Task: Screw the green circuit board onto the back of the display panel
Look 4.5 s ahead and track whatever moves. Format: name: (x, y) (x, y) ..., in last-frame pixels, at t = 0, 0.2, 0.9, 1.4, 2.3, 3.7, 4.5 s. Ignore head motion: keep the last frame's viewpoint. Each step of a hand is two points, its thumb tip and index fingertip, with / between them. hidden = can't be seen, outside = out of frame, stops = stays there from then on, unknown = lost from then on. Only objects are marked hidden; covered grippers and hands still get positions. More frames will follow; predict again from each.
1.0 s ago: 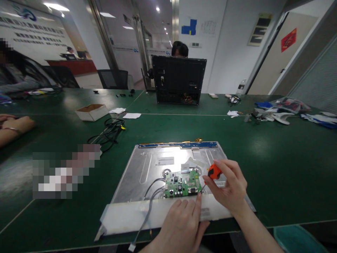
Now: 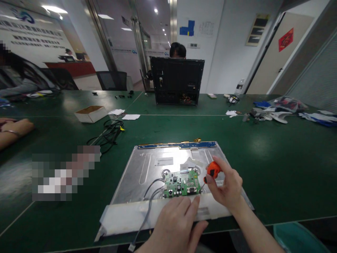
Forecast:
left hand: (203, 221)/(203, 202) (195, 203)/(196, 194) (201, 196)/(205, 190) (201, 192)/(203, 190) (199, 192)/(202, 189) (199, 191)/(201, 190) (200, 190)/(200, 191)
right hand: (208, 175)/(212, 158) (210, 178)/(216, 162) (206, 177)/(217, 167) (206, 177)/(216, 166) (208, 175)/(214, 160) (205, 178)/(212, 168) (208, 181)/(214, 168)

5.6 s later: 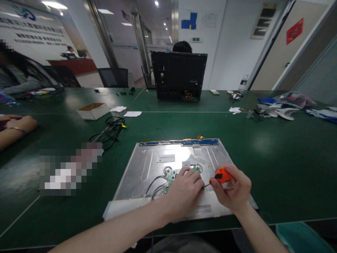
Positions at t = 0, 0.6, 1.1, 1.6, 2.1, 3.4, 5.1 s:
orange and black screwdriver: (222, 176) (217, 176) (217, 175) (223, 177) (251, 174) (247, 169) (275, 146)
silver display panel: (179, 181) (179, 181) (179, 181) (179, 181) (179, 181) (209, 173) (264, 161)
green circuit board: (182, 179) (182, 179) (182, 179) (182, 179) (182, 179) (215, 176) (277, 165)
left hand: (202, 189)/(203, 190) (202, 189)/(203, 188) (201, 188)/(203, 188) (202, 190)/(203, 190) (186, 176)/(188, 164) (157, 189)/(166, 173) (239, 175)/(231, 158)
right hand: (213, 178)/(225, 167) (209, 178)/(218, 167) (209, 177)/(219, 165) (214, 178)/(225, 168) (242, 175)/(247, 162) (239, 166)/(240, 169) (261, 140)/(272, 149)

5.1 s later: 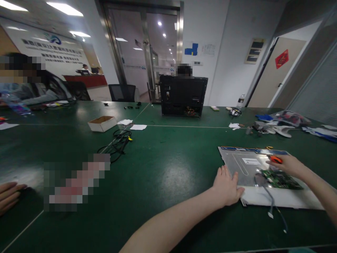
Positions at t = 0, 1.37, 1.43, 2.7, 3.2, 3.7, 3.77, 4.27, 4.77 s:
orange and black screwdriver: (276, 160) hidden hidden (302, 170) (277, 180) (251, 190) (237, 198) hidden hidden
silver display panel: (267, 175) (275, 170) (276, 171) (308, 160) (298, 168) (288, 176) (276, 178) (218, 196) (196, 198)
green circuit board: (280, 179) (284, 173) (284, 173) hidden hidden (301, 183) (288, 185) (224, 201) (203, 204)
left hand: (245, 189)/(236, 172) (257, 183)/(247, 169) (258, 183)/(247, 168) (235, 210)/(233, 200) (207, 213)/(211, 200) (208, 208)/(211, 195) (206, 203)/(209, 191) (194, 176)/(198, 172) (175, 182)/(181, 175)

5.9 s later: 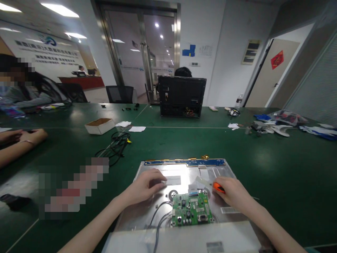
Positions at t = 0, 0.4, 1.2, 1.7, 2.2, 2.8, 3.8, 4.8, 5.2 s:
orange and black screwdriver: (219, 188) (213, 181) (211, 183) (179, 179) (183, 179) (200, 176) (214, 211) (223, 213) (217, 202)
left hand: (164, 184)/(166, 184) (161, 186)/(163, 186) (161, 207)/(167, 198) (167, 200)/(171, 197) (168, 201)/(170, 203) (167, 186)/(168, 191) (171, 177)/(173, 179) stops
right hand: (217, 188)/(215, 191) (211, 184)/(207, 183) (209, 183)/(208, 186) (179, 182)/(177, 182) (181, 182)/(179, 182) (197, 180)/(195, 181) (208, 208)/(204, 203) (214, 212)/(207, 207) (209, 222)/(201, 191)

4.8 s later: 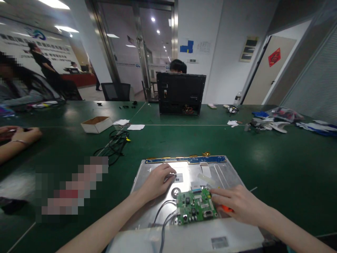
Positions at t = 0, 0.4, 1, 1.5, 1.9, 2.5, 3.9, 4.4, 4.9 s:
orange and black screwdriver: (226, 209) (221, 198) (219, 198) (223, 191) (226, 189) (226, 185) (216, 157) (203, 165) (202, 166)
green circuit board: (196, 207) (196, 206) (195, 206) (200, 195) stops
left hand: (172, 176)/(176, 178) (173, 176)/(176, 178) (173, 178)/(176, 178) (173, 178)/(177, 178) (173, 177)/(177, 177) (174, 175)/(179, 174) (176, 170)/(179, 172) (173, 171)/(176, 174) (179, 179)/(180, 182)
right hand: (218, 208)/(210, 203) (213, 218)/(204, 188) (212, 222)/(201, 189) (215, 203)/(208, 181) (218, 185)/(215, 178) (219, 181)/(214, 175) (210, 142)/(198, 149) (202, 150)/(196, 160) (200, 150)/(195, 160)

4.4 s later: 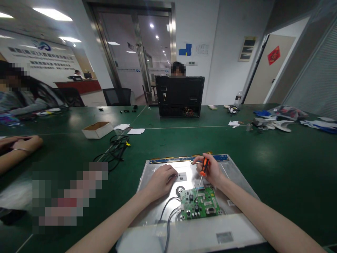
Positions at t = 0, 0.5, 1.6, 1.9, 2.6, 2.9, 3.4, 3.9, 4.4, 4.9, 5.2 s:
orange and black screwdriver: (204, 169) (202, 170) (201, 170) (202, 169) (198, 150) (195, 162) (189, 167) (188, 168) stops
left hand: (173, 176)/(176, 179) (179, 185)/(180, 187) (182, 192)/(182, 194) stops
right hand: (202, 153)/(197, 164) (201, 153)/(196, 164) (200, 153)/(195, 164) (200, 152)/(196, 163) (190, 154)/(193, 147) (192, 168)/(197, 151) (188, 173)/(190, 155) (186, 175)/(188, 157) (183, 177)/(186, 160) (186, 178)/(186, 157) (186, 176)/(186, 157)

